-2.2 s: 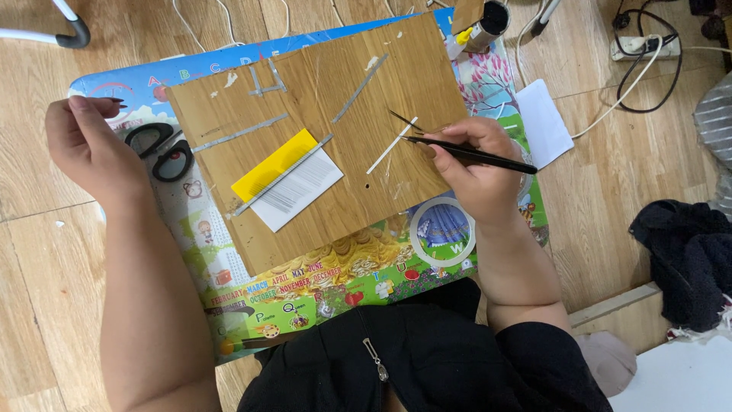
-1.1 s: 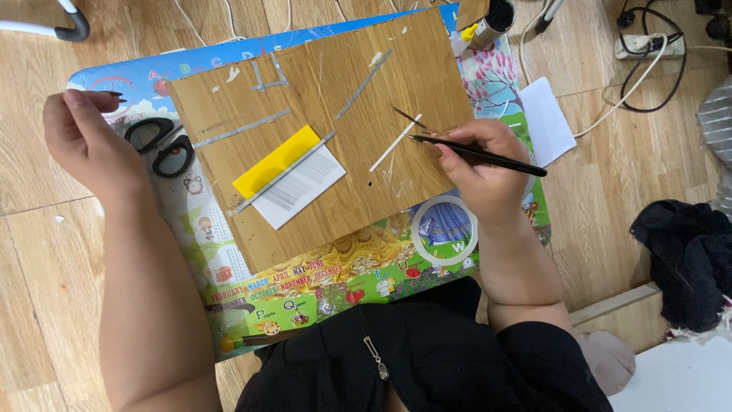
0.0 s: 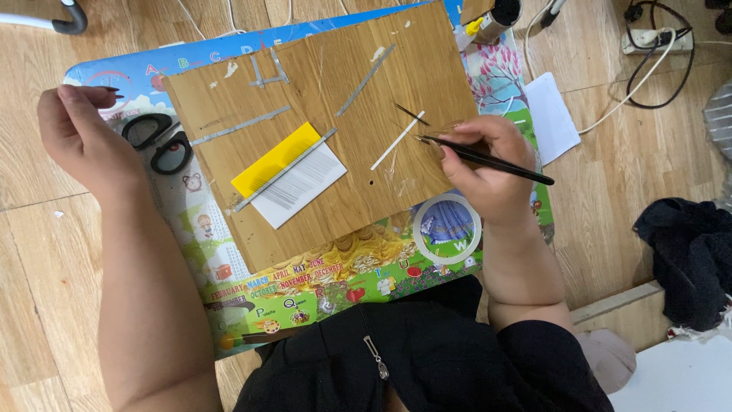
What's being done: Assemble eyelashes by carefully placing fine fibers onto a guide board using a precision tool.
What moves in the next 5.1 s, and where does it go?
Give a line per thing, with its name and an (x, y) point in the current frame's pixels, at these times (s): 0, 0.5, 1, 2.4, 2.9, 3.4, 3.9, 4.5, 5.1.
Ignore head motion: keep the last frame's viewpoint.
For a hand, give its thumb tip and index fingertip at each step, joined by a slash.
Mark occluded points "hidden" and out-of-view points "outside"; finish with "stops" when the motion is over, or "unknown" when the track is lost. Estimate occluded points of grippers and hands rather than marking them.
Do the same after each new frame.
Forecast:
black precision tweezers: (487, 159) (488, 159) (484, 160) (441, 211) (435, 210) (436, 204) (430, 199) (435, 198) (463, 186)
left hand: (60, 91)/(103, 105) (59, 92)/(102, 105) (62, 93)/(103, 105) (68, 88)/(113, 102) (71, 119)/(101, 103) (203, 186)/(232, 159) (217, 162)/(227, 132) stops
right hand: (442, 145)/(463, 128) (444, 147)/(463, 129) (440, 146)/(461, 130) (390, 209)/(406, 200) (387, 206)/(402, 194) (388, 206)/(405, 192) (381, 198)/(398, 183) (388, 201)/(407, 183) (410, 180)/(435, 166)

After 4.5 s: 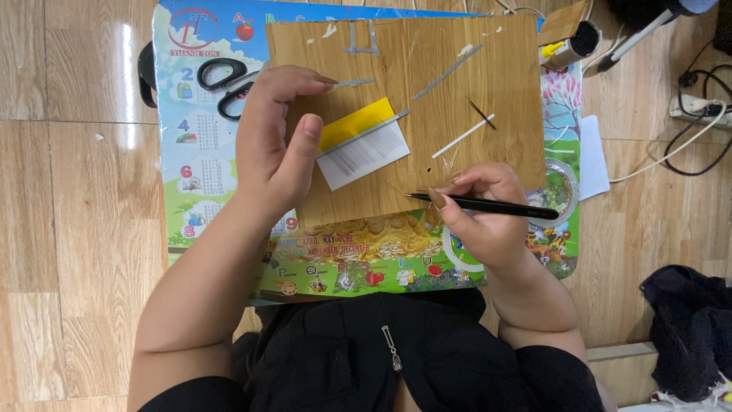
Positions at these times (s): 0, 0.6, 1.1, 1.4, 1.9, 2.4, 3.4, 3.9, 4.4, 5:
black precision tweezers: (484, 205) (521, 197) (491, 139) (487, 138) (564, 153) (552, 149) (552, 147) (548, 149) stops
left hand: (313, 116)/(320, 90) (309, 115)/(319, 89) (307, 118)/(319, 89) (305, 118)/(316, 86) stops
right hand: (436, 198)/(460, 184) (467, 181)/(498, 173) (459, 117)/(476, 110) (451, 116)/(465, 109) (525, 127)/(562, 109) (510, 128)/(542, 105) (515, 125)/(547, 108) (505, 128)/(537, 108) (501, 132)/(534, 112) (504, 132)/(537, 117)

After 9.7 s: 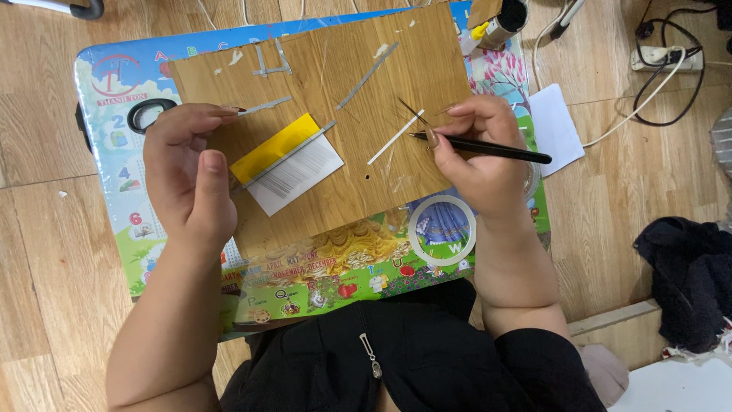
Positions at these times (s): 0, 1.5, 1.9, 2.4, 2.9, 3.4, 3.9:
black precision tweezers: (483, 148) (486, 152) (486, 152) (486, 151) (479, 156) (472, 159) (465, 180)
right hand: (437, 135)/(456, 113) (439, 142)/(456, 119) (439, 142)/(455, 118) (439, 141)/(456, 119) (429, 142)/(448, 119) (426, 141)/(444, 125) (411, 175)/(435, 156)

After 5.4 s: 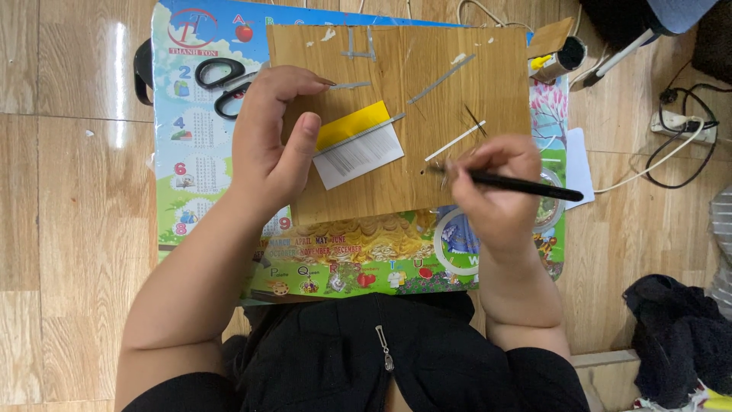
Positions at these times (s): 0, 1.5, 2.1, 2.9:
black precision tweezers: (506, 182) (531, 163) stops
left hand: (310, 115)/(321, 90) (298, 112)/(307, 84) stops
right hand: (450, 169)/(481, 155) (490, 142)/(524, 124) (489, 140)/(521, 127) (483, 141)/(522, 122)

